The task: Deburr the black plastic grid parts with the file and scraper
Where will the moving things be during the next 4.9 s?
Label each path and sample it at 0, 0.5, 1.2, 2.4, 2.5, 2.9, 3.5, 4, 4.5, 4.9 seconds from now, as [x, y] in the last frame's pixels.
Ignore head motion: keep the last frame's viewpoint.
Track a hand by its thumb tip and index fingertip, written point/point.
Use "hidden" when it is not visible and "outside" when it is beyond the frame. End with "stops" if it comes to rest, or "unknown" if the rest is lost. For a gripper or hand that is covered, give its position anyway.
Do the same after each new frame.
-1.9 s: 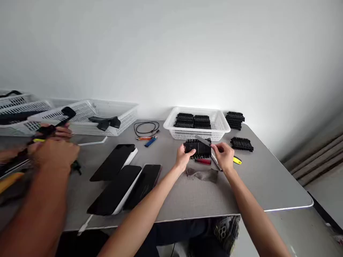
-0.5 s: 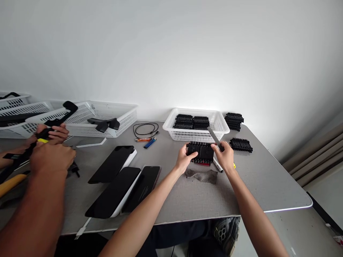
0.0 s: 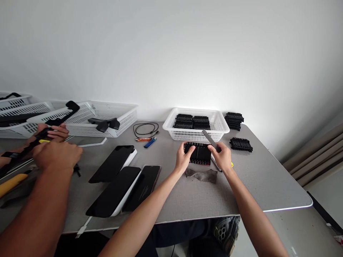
black plastic grid part: [198, 153] [194, 146] [201, 153] [197, 151] [197, 150] [195, 149] stops
metal file with yellow-black handle: [217, 148] [217, 148] [218, 148] [208, 154] [207, 154] [211, 153] [215, 150] [207, 154] [216, 150] [217, 149]
right hand: [209, 146]/[212, 149] [206, 148]/[209, 148] [211, 146]/[212, 149] [203, 150]/[204, 156] [203, 150]/[204, 156] [207, 148]/[207, 154] [211, 146]/[210, 150] [203, 150]/[204, 157] [212, 145]/[212, 149] [213, 145]/[212, 150]

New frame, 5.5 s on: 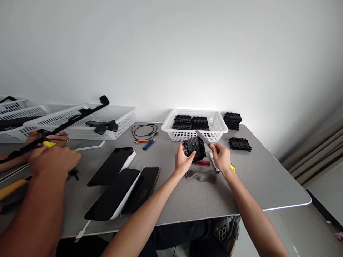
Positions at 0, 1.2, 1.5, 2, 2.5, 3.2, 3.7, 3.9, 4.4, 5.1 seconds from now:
black plastic grid part: [194, 148] [198, 152] [198, 154] [197, 155] [197, 154] [197, 152] [197, 150] [197, 153] [196, 150] [198, 152]
metal file with yellow-black handle: [215, 150] [214, 151] [213, 151] [213, 151] [214, 150] [216, 149] [216, 149] [208, 156] [217, 151] [208, 155]
left hand: [195, 151]/[189, 144] [188, 145]/[187, 140] [187, 146]/[187, 142] [186, 146]/[186, 145] [184, 145]/[184, 146] [183, 144]/[189, 145] [194, 149]/[191, 144] [196, 152]/[192, 149] [192, 147]/[188, 141] [194, 149]/[190, 143]
right hand: [212, 144]/[211, 151] [206, 151]/[209, 153] [206, 153]/[208, 154] [205, 152]/[207, 154] [206, 151]/[209, 153] [208, 149]/[210, 151] [212, 144]/[214, 148] [202, 150]/[208, 156] [209, 146]/[217, 153] [203, 149]/[211, 156]

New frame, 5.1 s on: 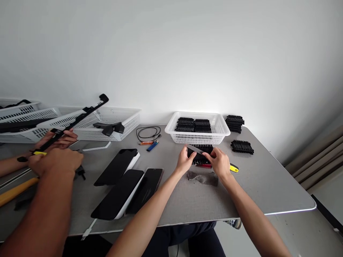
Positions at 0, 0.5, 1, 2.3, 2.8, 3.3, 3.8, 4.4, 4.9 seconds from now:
black plastic grid part: [200, 154] [198, 153] [198, 153] [203, 155] [199, 154] [198, 153] [195, 149] [198, 152] [203, 149]
metal file with yellow-black handle: [211, 157] [221, 154] [222, 153] [217, 151] [212, 156] [212, 156] [219, 150] [218, 159] [224, 152]
left hand: [197, 151]/[193, 145] [196, 150]/[192, 144] [196, 150]/[192, 144] [204, 155]/[199, 148] [200, 154]/[193, 147] [198, 154]/[192, 146] [195, 150]/[187, 143] [198, 154]/[189, 145] [190, 147]/[193, 147]
right hand: [206, 152]/[213, 158] [214, 147]/[222, 155] [216, 146]/[223, 154] [211, 149]/[210, 151] [208, 150]/[209, 156] [208, 151]/[209, 157] [217, 144]/[213, 151] [208, 154]/[208, 150] [214, 149]/[215, 143]

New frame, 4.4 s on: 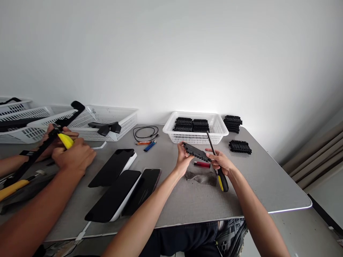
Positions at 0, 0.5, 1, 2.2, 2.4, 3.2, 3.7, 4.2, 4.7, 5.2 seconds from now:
black plastic grid part: [196, 152] [201, 149] [201, 148] [200, 144] [200, 143] [198, 143] [196, 144] [197, 148] [195, 147] [198, 149]
metal file with yellow-black handle: [216, 158] [222, 152] [219, 149] [213, 158] [213, 157] [216, 157] [218, 155] [219, 155] [220, 154] [222, 150]
left hand: [196, 154]/[187, 145] [188, 147]/[191, 147] [196, 150]/[195, 146] [197, 152]/[193, 141] [197, 152]/[192, 141] [196, 151]/[192, 142] [192, 149]/[190, 141] [192, 147]/[191, 143] [190, 146]/[189, 145] [193, 147]/[192, 143]
right hand: [206, 154]/[206, 150] [212, 149]/[213, 143] [215, 146]/[215, 144] [204, 152]/[214, 162] [204, 152]/[214, 162] [206, 152]/[216, 161] [208, 151]/[219, 159] [210, 150]/[221, 159] [210, 150]/[221, 158] [210, 148]/[219, 153]

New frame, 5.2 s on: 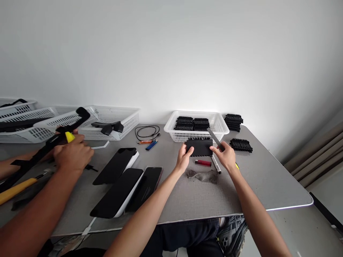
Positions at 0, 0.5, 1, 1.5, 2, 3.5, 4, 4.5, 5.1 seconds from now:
black plastic grid part: [199, 148] [202, 148] [202, 147] [204, 144] [198, 149] [194, 152] [192, 150] [192, 150] [196, 153]
metal file with yellow-black handle: [222, 148] [223, 148] [216, 153] [213, 155] [211, 156] [216, 154] [219, 154] stops
left hand: [194, 146]/[193, 142] [198, 149]/[196, 144] [199, 150]/[196, 146] [204, 156]/[206, 150] [198, 151]/[185, 144] [191, 154]/[184, 150] [191, 153]/[183, 149] [190, 152]/[182, 148] [191, 155]/[187, 152]
right hand: [211, 147]/[220, 152] [210, 147]/[220, 151] [208, 149]/[209, 149] [206, 153]/[205, 153] [208, 158]/[201, 151] [207, 150]/[218, 157] [207, 150]/[219, 157] [211, 147]/[221, 155] [205, 152]/[214, 154]

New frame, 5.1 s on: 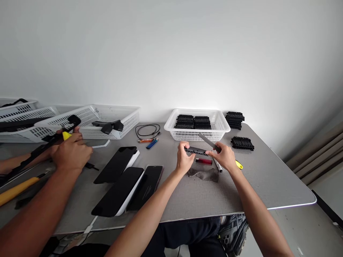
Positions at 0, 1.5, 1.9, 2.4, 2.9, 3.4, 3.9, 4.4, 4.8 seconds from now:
black plastic grid part: [196, 151] [204, 145] [200, 148] [201, 147] [200, 148] stops
left hand: [192, 154]/[187, 150] [197, 154]/[193, 138] [197, 148]/[194, 144] [194, 150]/[194, 146] [194, 151]/[196, 147] [195, 150]/[195, 147] [195, 150]/[194, 146] [196, 149]/[194, 145] [201, 150]/[197, 147]
right hand: [206, 150]/[214, 153] [214, 145]/[216, 148] [214, 144]/[213, 145] [209, 148]/[219, 157] [209, 148]/[221, 158] [211, 148]/[223, 158] [213, 148]/[224, 157] [218, 143]/[224, 154] [208, 149]/[212, 152]

